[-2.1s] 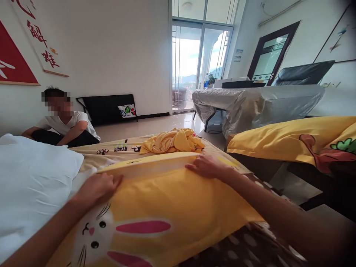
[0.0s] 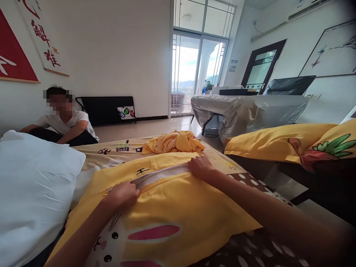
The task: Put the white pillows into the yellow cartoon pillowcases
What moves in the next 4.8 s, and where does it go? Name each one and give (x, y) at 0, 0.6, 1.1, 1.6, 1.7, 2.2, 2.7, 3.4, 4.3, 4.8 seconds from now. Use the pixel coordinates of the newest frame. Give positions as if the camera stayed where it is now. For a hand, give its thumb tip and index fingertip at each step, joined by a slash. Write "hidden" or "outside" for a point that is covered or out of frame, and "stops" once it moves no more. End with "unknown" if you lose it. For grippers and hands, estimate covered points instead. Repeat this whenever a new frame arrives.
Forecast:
pillow in yellow rabbit pillowcase: (166, 202) (154, 206) (147, 207) (145, 209) (146, 210) (146, 211) (147, 204) (177, 194) (184, 183) (175, 179)
left hand: (138, 190)/(134, 200) (109, 189)/(115, 192) (95, 192)/(99, 192) (97, 198)/(100, 201) (96, 198)/(100, 201) (94, 201)/(104, 200) (100, 199)/(105, 200) (155, 183)/(148, 199) (218, 175)/(212, 173) (212, 173)/(209, 175)
right hand: (191, 170)/(190, 171) (140, 196)/(154, 190) (110, 193)/(114, 194) (108, 201)/(111, 206) (109, 203)/(112, 206) (111, 207)/(112, 208) (166, 181)/(167, 185) (193, 175)/(200, 180) (213, 165)/(218, 170) (210, 171)/(209, 172)

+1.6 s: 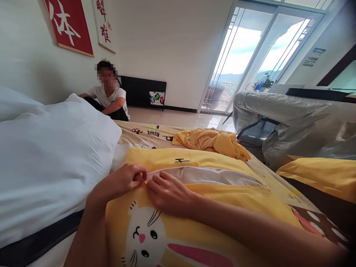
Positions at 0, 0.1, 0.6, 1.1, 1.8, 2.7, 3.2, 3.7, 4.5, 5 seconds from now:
pillow in yellow rabbit pillowcase: (195, 215) (195, 216) (194, 217) (194, 208) (226, 208) (242, 199) (228, 189) (237, 187) (242, 190) (253, 191)
left hand: (141, 179)/(143, 184) (140, 179)/(143, 184) (138, 181)/(146, 183) (142, 180)/(145, 182) (203, 185)/(188, 198) (309, 212)/(284, 201) (285, 201)/(272, 199) (279, 195)/(275, 199) (286, 192)/(283, 200) (293, 182)/(284, 191)
right hand: (153, 188)/(153, 193) (154, 190)/(154, 194) (154, 194)/(153, 195) (223, 191)/(222, 195) (252, 192)/(254, 200) (284, 189)/(288, 197) (274, 194)/(270, 194) (296, 199)/(283, 190) (288, 201)/(292, 207) (299, 190)/(313, 199)

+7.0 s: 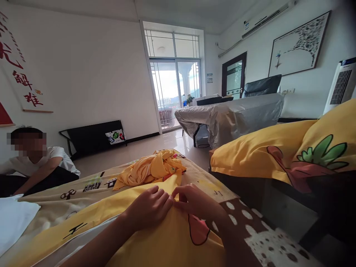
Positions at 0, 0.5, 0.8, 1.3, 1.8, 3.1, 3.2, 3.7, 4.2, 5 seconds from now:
pillow in yellow rabbit pillowcase: (122, 240) (123, 244) (122, 246) (125, 251) (123, 253) (122, 253) (124, 249) (123, 252) (124, 257) (122, 257)
left hand: (169, 203)/(168, 203) (155, 210)/(152, 216) (155, 208)/(154, 214) (153, 222)/(153, 219) (139, 234)/(144, 242) (157, 221)/(159, 226) (155, 222)/(160, 221) (144, 227)/(153, 226) (134, 227)/(139, 230) (96, 241)/(94, 258)
right hand: (178, 204)/(174, 205) (181, 206)/(176, 207) (170, 210)/(164, 209) (171, 213)/(170, 219) (165, 217)/(161, 216) (170, 219)/(167, 221) (171, 219)/(168, 222) (171, 218)/(162, 219) (171, 218)/(164, 221) (173, 218)/(167, 221)

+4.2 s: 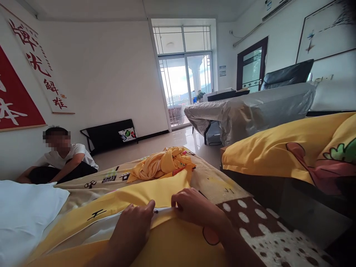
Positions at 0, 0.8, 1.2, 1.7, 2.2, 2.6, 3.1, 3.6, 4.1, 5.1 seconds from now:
pillow in yellow rabbit pillowcase: (139, 237) (137, 237) (124, 241) (102, 253) (91, 261) (76, 257) (113, 240) (102, 247) (115, 242) (107, 257)
left hand: (147, 214)/(151, 217) (116, 222)/(114, 234) (95, 229)/(94, 240) (92, 236)/(97, 244) (78, 237)/(76, 250) (55, 237)/(59, 243) (75, 222)/(81, 227) (62, 230)/(71, 236) (68, 226)/(69, 237) (45, 256)/(49, 266)
right hand: (180, 208)/(174, 211) (182, 209)/(177, 212) (179, 209)/(174, 213) (105, 235)/(105, 236) (107, 229)/(101, 239) (106, 213)/(99, 216) (128, 205)/(126, 211) (99, 219)/(94, 219) (89, 224)/(86, 225) (66, 256)/outside

